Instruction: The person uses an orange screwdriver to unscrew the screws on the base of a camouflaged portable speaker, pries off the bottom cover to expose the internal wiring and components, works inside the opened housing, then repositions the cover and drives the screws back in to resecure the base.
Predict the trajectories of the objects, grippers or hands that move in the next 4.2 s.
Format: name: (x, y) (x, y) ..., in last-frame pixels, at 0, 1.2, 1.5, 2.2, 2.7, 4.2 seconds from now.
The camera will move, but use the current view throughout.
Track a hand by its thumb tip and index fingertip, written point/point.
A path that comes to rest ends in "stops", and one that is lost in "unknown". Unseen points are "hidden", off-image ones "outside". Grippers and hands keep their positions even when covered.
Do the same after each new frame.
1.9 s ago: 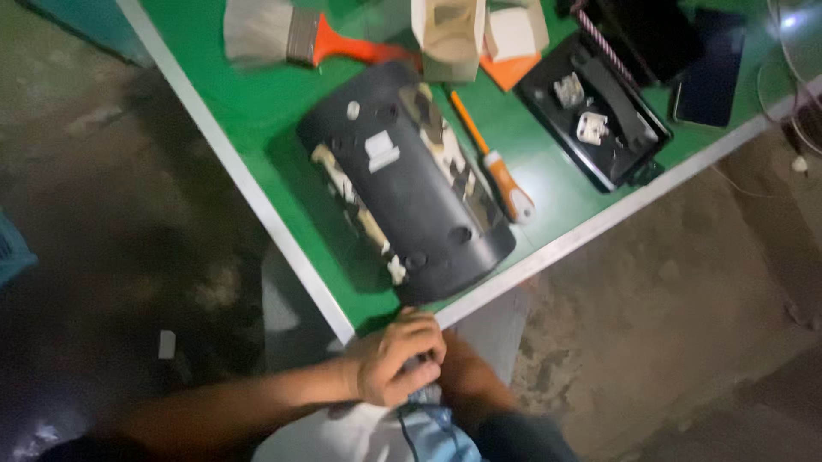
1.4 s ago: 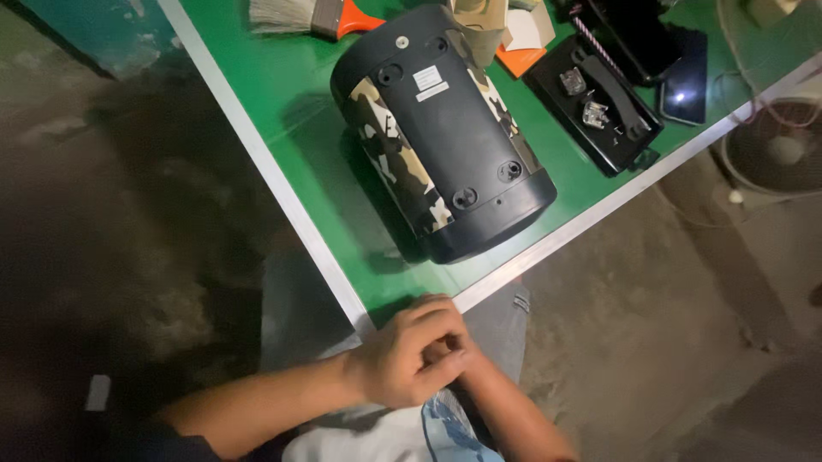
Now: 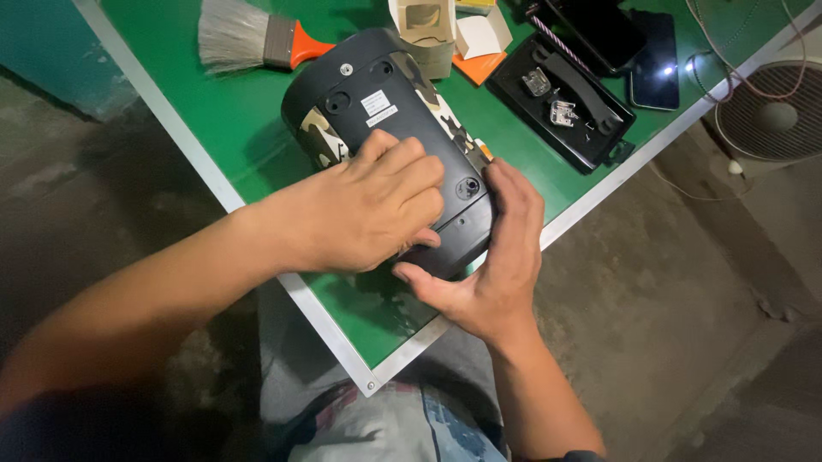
camouflage portable speaker: (385, 144) (383, 146) (387, 149) (398, 155) stops
black speaker end cap with silver screw: (337, 67) (326, 62) (330, 64) (349, 49) (347, 63) (342, 62)
left hand: (430, 243)/(415, 209) (416, 229)/(450, 146) (422, 228)/(451, 138) (334, 84)/(342, 76) (303, 102)/(314, 91) (291, 102)/(304, 94)
right hand: (396, 264)/(493, 168) (393, 271)/(491, 181) (395, 272)/(494, 190) (395, 279)/(498, 171) (403, 250)/(481, 162) (404, 249)/(481, 161)

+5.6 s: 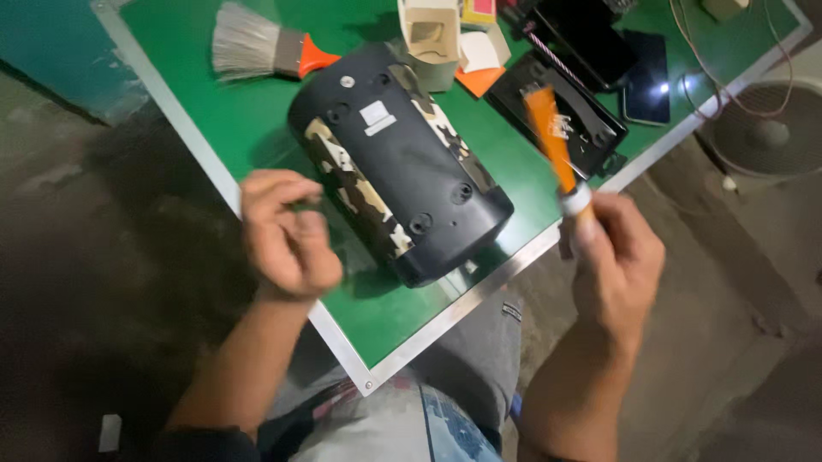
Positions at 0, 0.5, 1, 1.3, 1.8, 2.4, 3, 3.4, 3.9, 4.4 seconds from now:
camouflage portable speaker: (398, 164) (398, 164) (398, 164) (398, 164) (398, 164) (398, 164) (381, 158) stops
orange screwdriver shaft: (550, 135) (411, 195) (393, 246) (390, 246) (188, 97) (226, 103) (240, 115) (269, 108) (252, 148) (268, 84)
orange and white screwdriver handle: (582, 218) (495, 270) (546, 307) (544, 298) (593, 195) hidden hidden hidden hidden hidden
left hand: (317, 202)/(309, 176) (369, 171)/(397, 154) (421, 274)/(452, 243) (413, 276)/(442, 243) (184, 91)/(202, 87) (202, 90)/(206, 89) (241, 104)/(220, 111) (282, 100)/(255, 94) (258, 126)/(248, 130) (283, 70)/(277, 71)
right hand: (581, 225)/(570, 204) (508, 281)/(486, 262) (533, 316)/(547, 267) (525, 306)/(536, 263) (588, 217)/(597, 187) (521, 179)/(531, 149) (394, 175)/(406, 98) stops

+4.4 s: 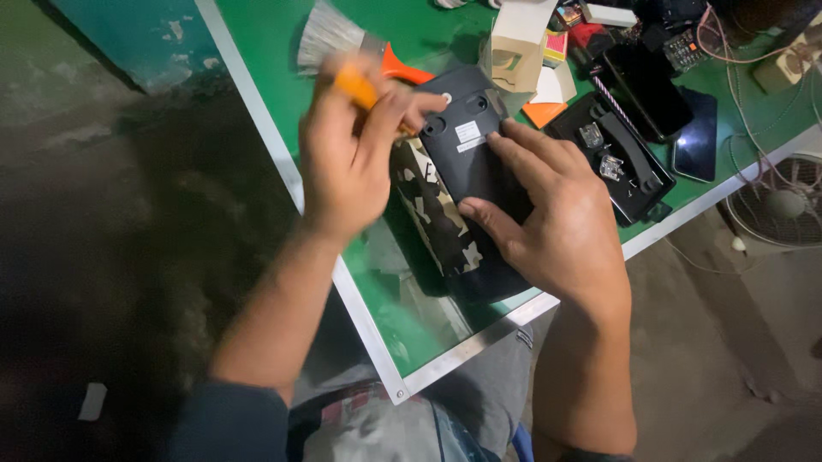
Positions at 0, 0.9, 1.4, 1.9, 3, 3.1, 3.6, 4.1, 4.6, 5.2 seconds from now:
camouflage portable speaker: (465, 186) (483, 195) (483, 195) (446, 210) (432, 243) (434, 239) (439, 237) (443, 241) (449, 244) (446, 250)
black speaker end cap with silver screw: (446, 90) (462, 101) (462, 101) (447, 114) (471, 147) (473, 146) (482, 147) (486, 149) (495, 156) (496, 149)
orange screwdriver shaft: (372, 100) (385, 111) (657, 127) (567, 179) (575, 299) (576, 302) (572, 304) (550, 297) (605, 235) (593, 228)
left hand: (395, 92)/(387, 90) (408, 114)/(391, 60) (433, 93)/(401, 59) (425, 101)/(422, 114) (445, 329)/(454, 217) (448, 325)/(454, 215) (446, 333)/(460, 214) (457, 345)/(467, 199) (465, 344)/(460, 193) (467, 355)/(439, 198)
right hand: (466, 210)/(497, 137) (491, 177)/(520, 109) (732, 116)/(693, 97) (596, 184)/(577, 175) (552, 293)/(560, 286) (549, 293)/(560, 284) (538, 295)/(554, 288) (545, 300)/(544, 285) (590, 230)/(591, 233) (569, 214)/(579, 220)

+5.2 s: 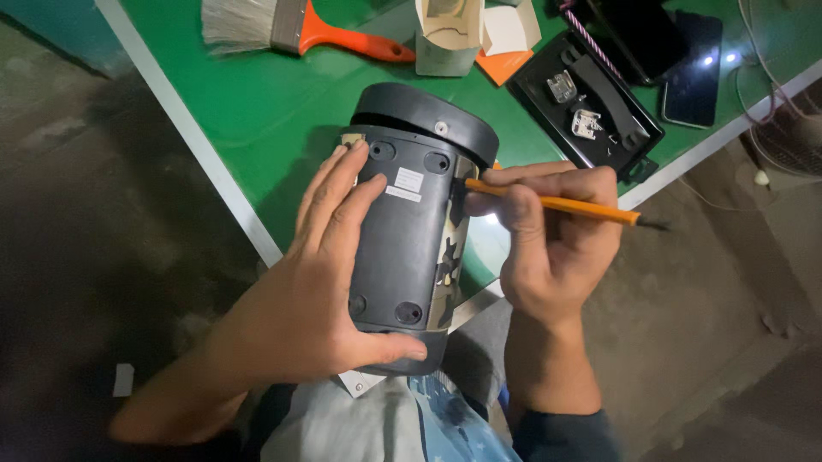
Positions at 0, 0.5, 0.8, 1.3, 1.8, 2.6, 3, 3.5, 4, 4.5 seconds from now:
camouflage portable speaker: (401, 234) (406, 234) (413, 237) (417, 247) (418, 253) (422, 257) (417, 257) (421, 251) (406, 241) (432, 192)
black speaker end cap with silver screw: (430, 115) (430, 124) (442, 126) (441, 133) (438, 132) (443, 133) (443, 138) (442, 140) (417, 139) (469, 93)
orange screwdriver shaft: (555, 203) (526, 222) (578, 186) (585, 150) (575, 124) (580, 121) (580, 122) (578, 118) (554, 270) (499, 296)
left hand: (419, 354)/(372, 181) (417, 347)/(383, 177) (421, 349)/(384, 178) (468, 351)/(430, 174) (462, 321)/(455, 166) (464, 289)/(451, 178) (466, 288)/(462, 172) (473, 285)/(471, 157) (336, 305)/(327, 224) (308, 265)/(331, 212)
right hand: (524, 188)/(540, 193) (528, 203)/(528, 206) (566, 180)/(568, 179) (563, 151)/(563, 149) (561, 125)/(545, 124) (568, 122)/(547, 133) (574, 122)/(551, 132) (568, 120)/(550, 126) (504, 310)/(526, 253) (442, 301)/(487, 257)

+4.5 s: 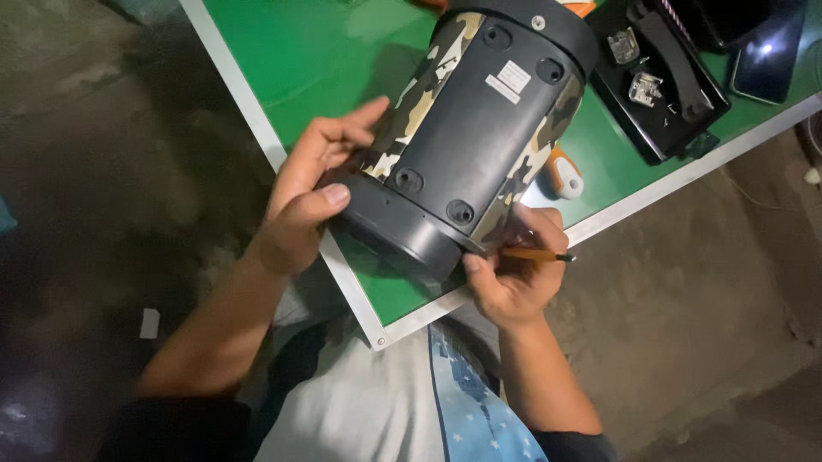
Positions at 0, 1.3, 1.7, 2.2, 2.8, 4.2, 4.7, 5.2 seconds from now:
camouflage portable speaker: (473, 131) (456, 119) (438, 97) (393, 97) (424, 91) (434, 101) (426, 98) (419, 99)
black speaker end cap with silver screw: (527, 18) (542, 19) outside (517, 128) (519, 167) (533, 182) (540, 191) (541, 195)
orange screwdriver shaft: (529, 254) (596, 129) (631, 88) (557, 186) (559, 165) (671, 155) (653, 180) (624, 140)
left hand: (338, 193)/(365, 144) (362, 261)/(284, 141) (395, 254)/(282, 134) (266, 134)/outside (295, 53)/outside (496, 198)/(498, 108) (513, 217)/(478, 110) (522, 224)/(478, 113)
right hand: (467, 255)/(520, 212) (541, 150)/(595, 98) (553, 115)/(606, 53) (500, 205)/(529, 159) (468, 254)/(592, 113) (637, 174)/(613, 148) (616, 165)/(610, 163) (558, 141)/(579, 142)

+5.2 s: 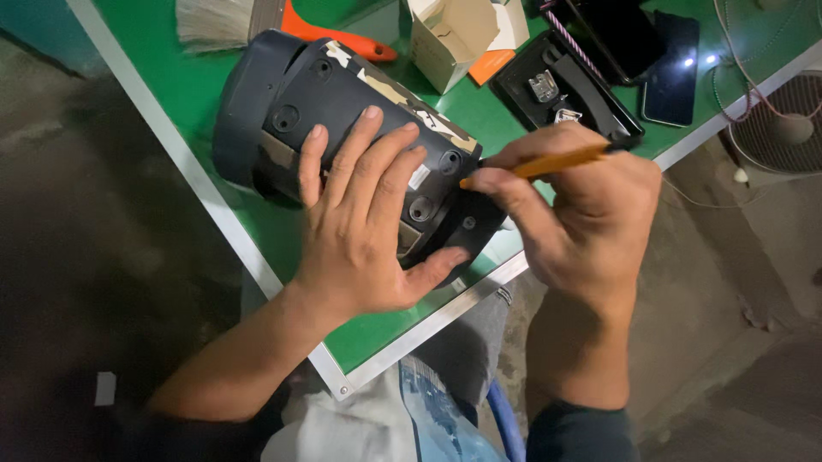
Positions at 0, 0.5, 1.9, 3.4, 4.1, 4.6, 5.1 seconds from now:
camouflage portable speaker: (353, 144) (352, 143) (355, 142) (364, 165) (358, 158) (351, 152) (359, 137)
black speaker end cap with silver screw: (470, 225) (474, 220) (470, 241) (483, 231) stops
orange screwdriver shaft: (539, 166) (563, 213) (548, 196) (581, 193) (630, 207) (639, 210) (575, 132)
left hand: (466, 248)/(413, 150) (471, 250)/(415, 146) (400, 222)/(455, 125) (415, 237)/(413, 61) (338, 214)/(340, 65) (305, 208)/(305, 65) (404, 246)/(361, 89)
right hand: (484, 171)/(503, 171) (510, 198)/(529, 194) (495, 180)/(520, 183) (540, 165)/(557, 177) (617, 188)/(618, 194) (626, 196)/(624, 197) (544, 132)/(553, 123)

